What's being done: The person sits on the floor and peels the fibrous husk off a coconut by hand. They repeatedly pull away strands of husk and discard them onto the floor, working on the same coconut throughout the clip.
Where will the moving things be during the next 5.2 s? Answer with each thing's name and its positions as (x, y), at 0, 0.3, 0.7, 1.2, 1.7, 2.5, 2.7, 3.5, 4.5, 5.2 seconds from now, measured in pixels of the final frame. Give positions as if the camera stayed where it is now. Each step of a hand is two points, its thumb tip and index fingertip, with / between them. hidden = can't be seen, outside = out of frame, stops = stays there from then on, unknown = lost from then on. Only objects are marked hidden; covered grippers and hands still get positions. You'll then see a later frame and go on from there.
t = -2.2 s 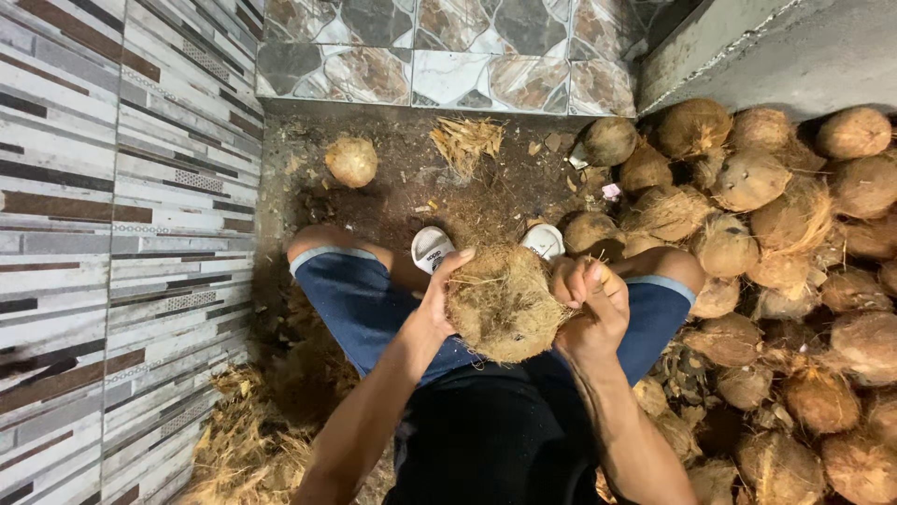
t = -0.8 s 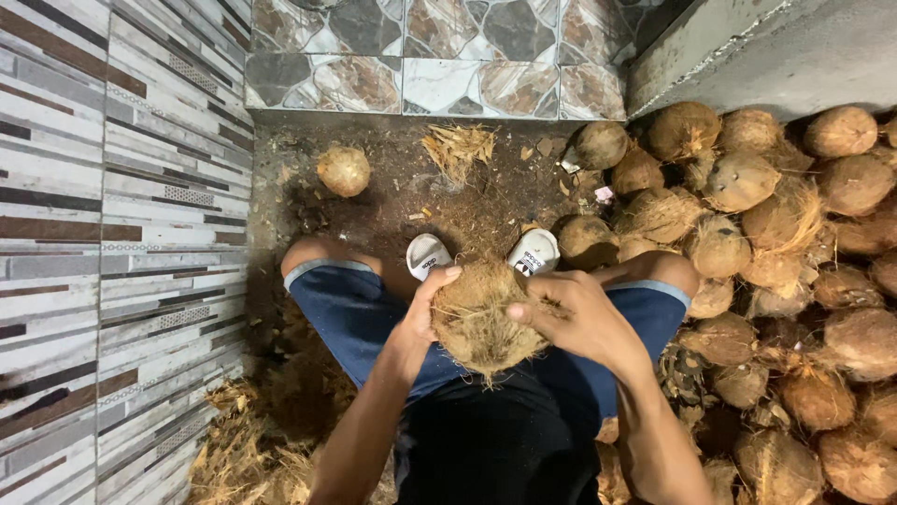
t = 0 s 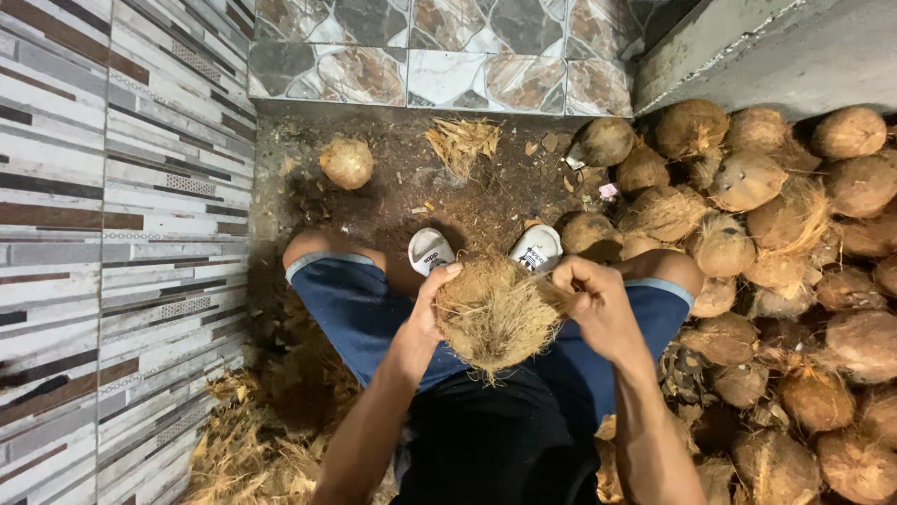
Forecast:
fibrous brown coconut: (495, 313) (493, 321) (494, 311) (485, 310) (492, 307) (487, 303) (488, 306) (500, 308) (489, 302) (495, 293)
left hand: (467, 272)/(488, 276) (467, 276)/(485, 278) (465, 273)/(482, 277) (450, 268)/(472, 271) (456, 269)/(481, 273) (466, 249)/(501, 265) (448, 260)/(477, 260) (463, 261)/(492, 269) (454, 271)/(497, 254) (451, 251)/(480, 260)
right hand: (586, 306)/(568, 308) (512, 309)/(530, 330) (540, 269)/(548, 310) (516, 311)/(565, 346) (550, 275)/(568, 322) (550, 267)/(532, 293) (557, 272)/(544, 301) (582, 283)/(565, 313) (538, 277)/(526, 292) (546, 269)/(524, 282)

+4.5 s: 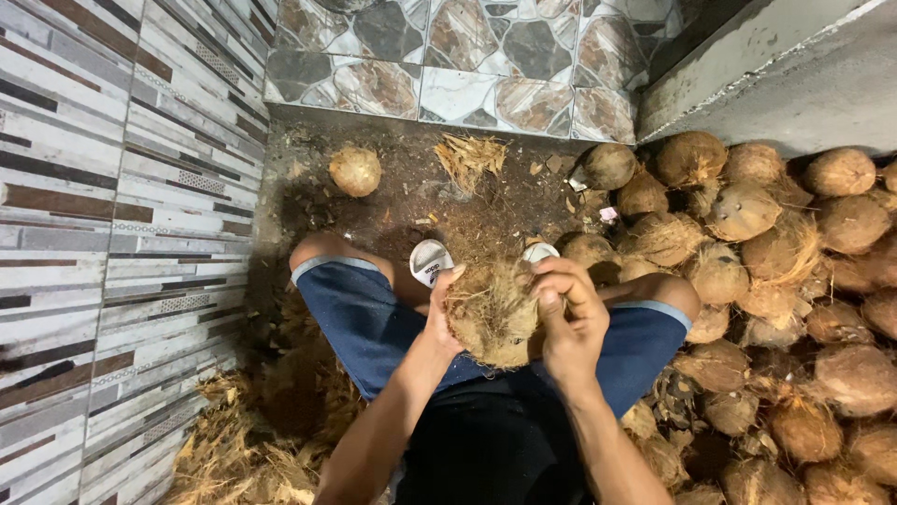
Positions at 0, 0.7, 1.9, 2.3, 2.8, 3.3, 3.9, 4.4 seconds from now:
left hand: (463, 280)/(503, 266) (459, 261)/(486, 271) (457, 251)/(498, 261) (469, 267)/(481, 271) (468, 273)/(486, 279) (483, 277)/(500, 280) (469, 265)/(490, 271) (446, 285)/(459, 256)
right hand: (548, 289)/(535, 303) (556, 281)/(534, 293) (558, 282)/(534, 280) (564, 317)/(538, 295) (529, 323)/(501, 290) (578, 264)/(564, 282) (538, 303)/(529, 310) (609, 268)/(579, 283)

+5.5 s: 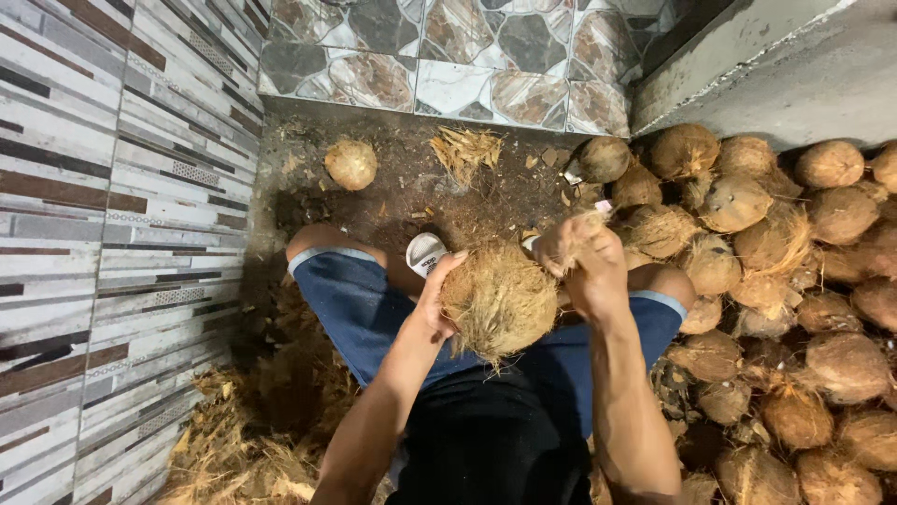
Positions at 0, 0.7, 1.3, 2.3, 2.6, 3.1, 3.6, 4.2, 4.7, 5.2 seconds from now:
fibrous brown coconut: (499, 300) (498, 293) (430, 291) (428, 255) (428, 237) hidden hidden (431, 265) (475, 295) (485, 315)
tuft of husk fibers: (572, 238) (643, 234) (551, 245) (480, 225) (488, 204) (491, 156) (491, 156) (491, 156) hidden hidden
left hand: (456, 271)/(466, 254) (464, 260)/(488, 265) (381, 265)/(412, 257) (399, 235)/(414, 233) (398, 216)/(428, 220) unknown
right hand: (576, 230)/(564, 257) (673, 234)/(655, 224) (555, 234)/(544, 221) (482, 224)/(477, 231) (485, 205)/(487, 200) (496, 167)/(516, 148) (486, 180)/(506, 144) (480, 231)/(464, 225) (521, 282)/(506, 260) (527, 299)/(516, 264)

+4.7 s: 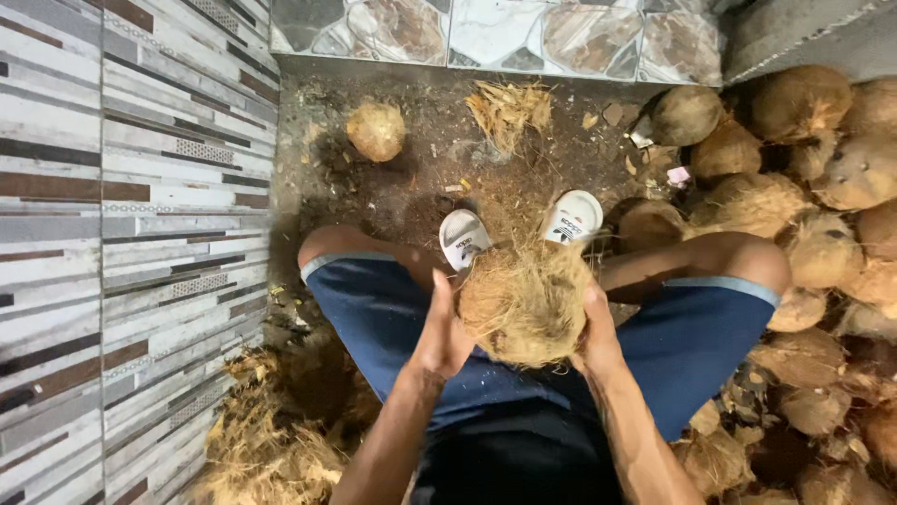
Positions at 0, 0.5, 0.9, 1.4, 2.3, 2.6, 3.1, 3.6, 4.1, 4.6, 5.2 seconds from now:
fibrous brown coconut: (523, 306) (536, 336) (535, 342) (542, 346) (536, 346) (533, 346) (528, 335) (529, 330) (535, 319) (526, 322) (529, 329)
left hand: (440, 257)/(490, 259) (506, 286)/(526, 294) (513, 289)/(529, 291) (508, 373)/(526, 286) (503, 297)/(523, 295) (511, 298)/(526, 288) (515, 315)/(527, 291) (497, 283)/(514, 286) (503, 281)/(517, 281) (494, 274)/(510, 279) (505, 281)/(520, 288)
right hand: (583, 290)/(562, 257) (595, 327)/(577, 271) (565, 354)/(553, 319) (589, 298)/(577, 311) (598, 325)/(585, 288) (569, 362)/(554, 328) (582, 305)/(572, 308) (566, 306)/(562, 299) (606, 292)/(589, 298) (567, 342)/(557, 307) (589, 290)/(574, 311)

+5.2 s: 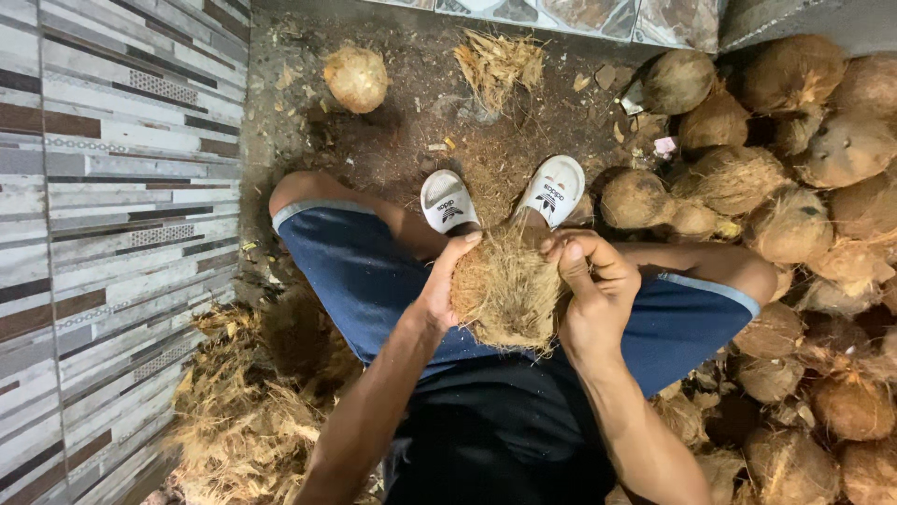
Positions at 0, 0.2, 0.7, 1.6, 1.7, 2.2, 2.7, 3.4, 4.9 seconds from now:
left hand: (486, 239)/(501, 248) (499, 241)/(513, 257) (484, 241)/(500, 259) (492, 248)/(503, 248) (496, 252)/(506, 248) (496, 247)/(512, 244) (501, 229)/(509, 243) (503, 239)/(509, 250) (518, 255)/(525, 273)
right hand: (570, 248)/(554, 269) (564, 260)/(550, 269) (524, 296)/(517, 305) (556, 272)/(528, 303) (558, 260)/(529, 298) (560, 276)/(536, 292) (525, 320)/(509, 316) (536, 284)/(524, 276) (518, 318)/(499, 317)

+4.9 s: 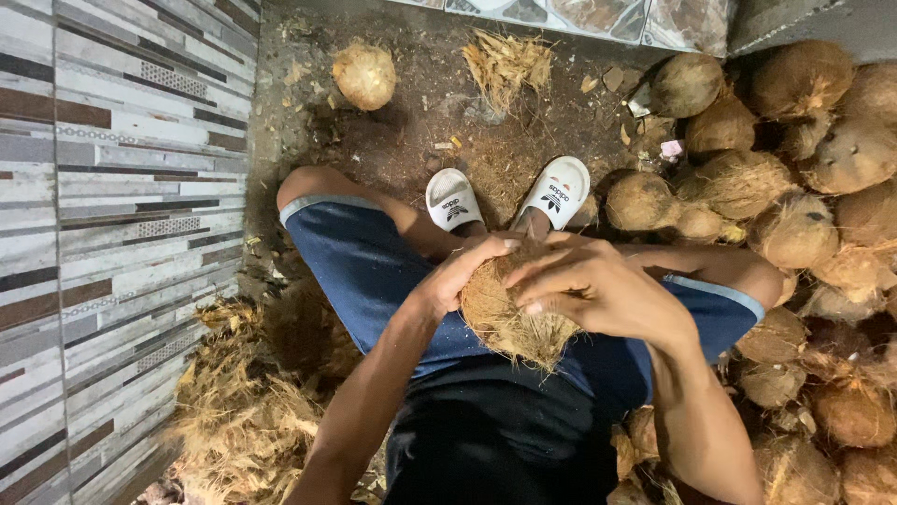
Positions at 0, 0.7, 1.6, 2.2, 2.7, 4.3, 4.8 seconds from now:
fibrous brown coconut: (516, 304) (512, 302) (506, 308) (508, 299) (500, 303) (470, 268) hidden
tuft of husk fibers: hidden hidden hidden (566, 249) (652, 207) (552, 107) (547, 81)
left hand: (523, 254)/(530, 273) (534, 263)/(539, 256) (508, 281)/(528, 248) (501, 245)/(521, 250) (501, 238)/(514, 254) (432, 247)/(465, 249) unknown
right hand: (523, 315)/(505, 315) (525, 260)/(522, 251) (556, 244)/(536, 276) (618, 221)/(601, 242) (714, 184)/(672, 197) (549, 118)/(562, 108) (551, 93)/(556, 84)

